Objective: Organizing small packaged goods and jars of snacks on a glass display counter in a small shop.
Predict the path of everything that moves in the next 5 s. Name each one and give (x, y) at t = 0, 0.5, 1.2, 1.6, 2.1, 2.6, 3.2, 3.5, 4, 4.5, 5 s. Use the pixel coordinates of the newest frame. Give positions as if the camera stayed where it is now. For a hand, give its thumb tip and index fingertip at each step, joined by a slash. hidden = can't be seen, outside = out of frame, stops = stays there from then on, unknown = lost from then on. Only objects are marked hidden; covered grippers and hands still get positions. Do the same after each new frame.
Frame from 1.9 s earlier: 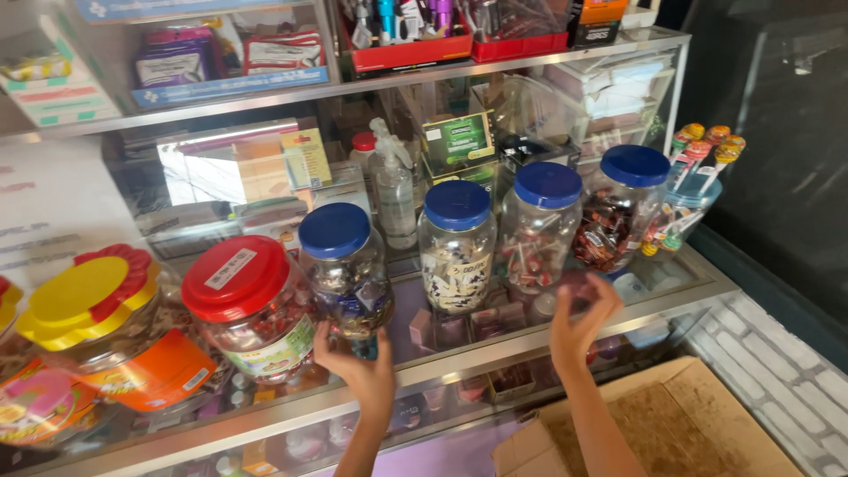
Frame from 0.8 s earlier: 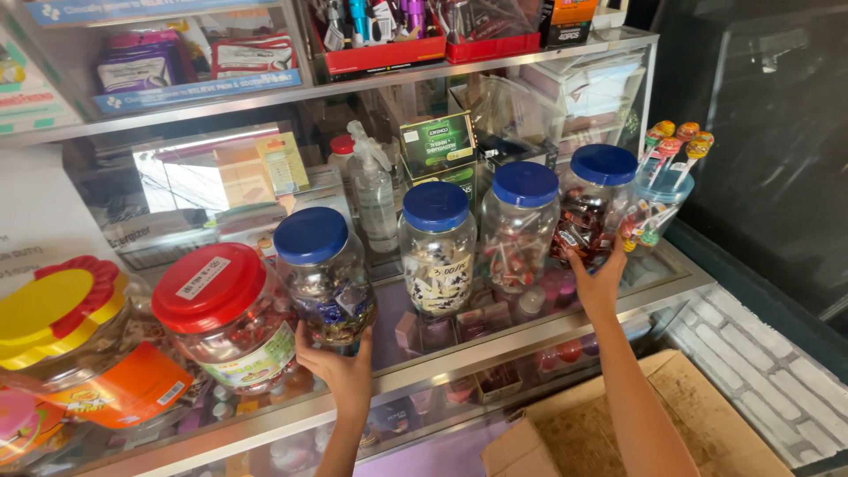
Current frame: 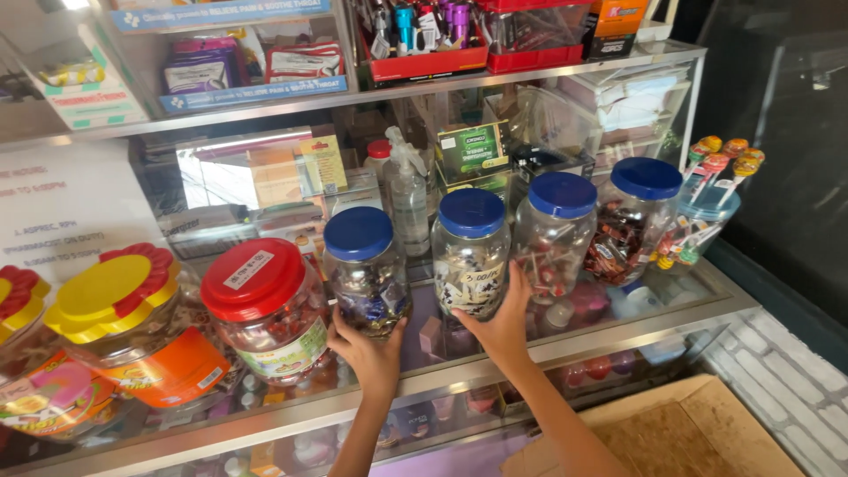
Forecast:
blue-lidded jar of blue and gold candies: (366, 273) (382, 266) (386, 266) (366, 275) stops
blue-lidded jar of black and white candies: (470, 254) (477, 249) (476, 249) (449, 265) stops
yellow-lidded jar with orange label: (146, 331) (146, 331) (146, 331) (146, 331) (146, 331) (146, 331) (173, 317) (171, 316) (156, 321) (154, 320) (150, 328)
yellow-lidded jar with pink and orange label: (37, 364) (37, 364) (37, 364) (37, 364) (37, 364) (37, 364) (37, 364) (37, 364) outside outside outside
left hand: (405, 322)/(333, 308) (414, 319)/(350, 296) (417, 318)/(353, 292) (319, 370)/(271, 356) (269, 385)/(222, 356) (267, 386)/(227, 348) (179, 394)/(106, 378) (181, 393)/(110, 375) (78, 393)/outside (81, 386)/outside (37, 409)/outside
right hand: (457, 311)/(514, 263) (452, 296)/(516, 258) (451, 297)/(515, 257) (430, 318)/(470, 292) (283, 379)/(329, 320) (281, 375)/(330, 320) (194, 407)/(234, 351) (191, 406)/(237, 349) (176, 410)/(222, 352) (174, 410)/(223, 355) (179, 412)/(222, 365)

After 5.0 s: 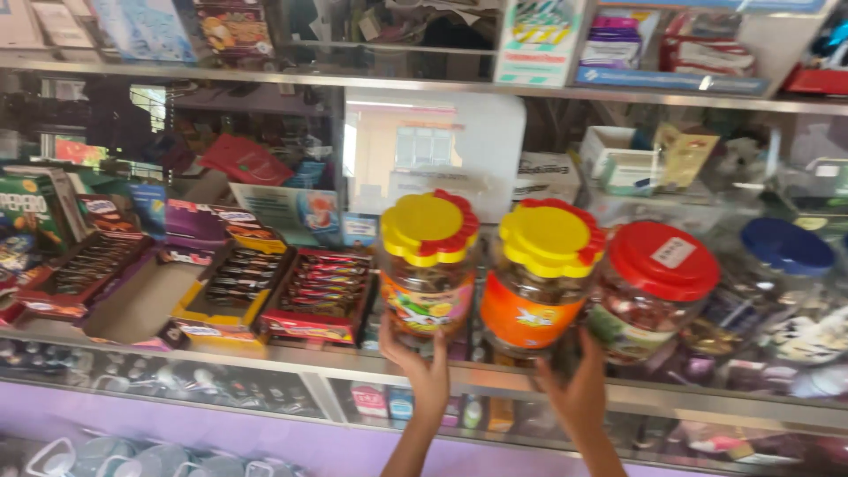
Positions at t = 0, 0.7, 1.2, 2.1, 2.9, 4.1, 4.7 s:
yellow-lidded jar with pink and orange label: (428, 266) outside stops
red box of red-wrapped snack bars: (322, 295) (318, 292) (266, 286) (71, 328) stops
brown Cloud 9 chocolate bar box: (87, 268) (87, 268) (87, 268) (87, 268) (87, 268) (98, 307) (50, 340)
empty purple Choco Mucho box: (148, 294) (148, 294) (148, 294) (148, 294) (148, 294) (80, 328) (44, 335)
left hand: (442, 330)/(381, 317) (331, 351)/(325, 327) (299, 350)/(295, 328) (64, 356)/(48, 336) (94, 360)/(63, 332) (110, 353)/(61, 321) (53, 385)/outside
right hand: (540, 359)/(585, 327) (354, 349)/(366, 329) (329, 349)/(339, 327) (271, 412)/(282, 394) (145, 421)/(162, 379) (164, 400)/(164, 376) (168, 400)/(167, 386)

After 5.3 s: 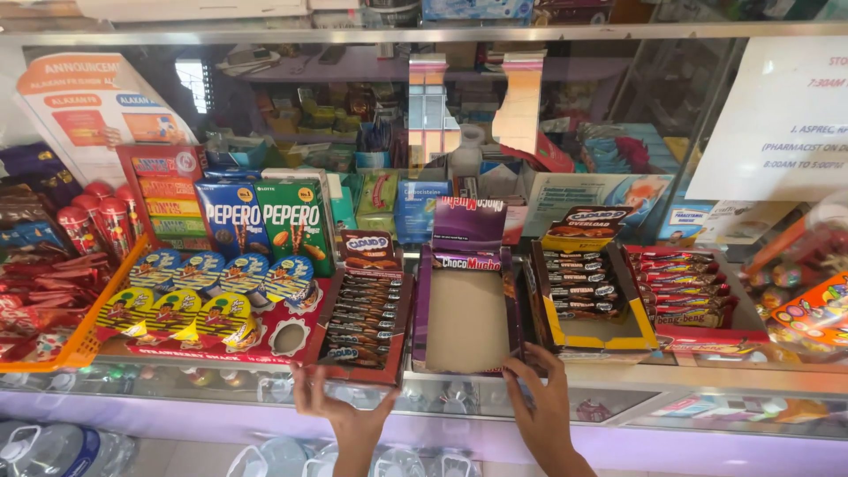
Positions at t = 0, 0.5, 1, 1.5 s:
brown Cloud 9 chocolate bar box: (363, 319) (366, 325) (365, 327) (390, 386)
left hand: (397, 383)/(320, 369) (328, 388)/(304, 373) (349, 383)/(318, 382) (309, 417)/(329, 372)
right hand: (506, 377)/(505, 362) (412, 435)/(405, 406) (409, 367)/(387, 386) (427, 454)/(406, 424)

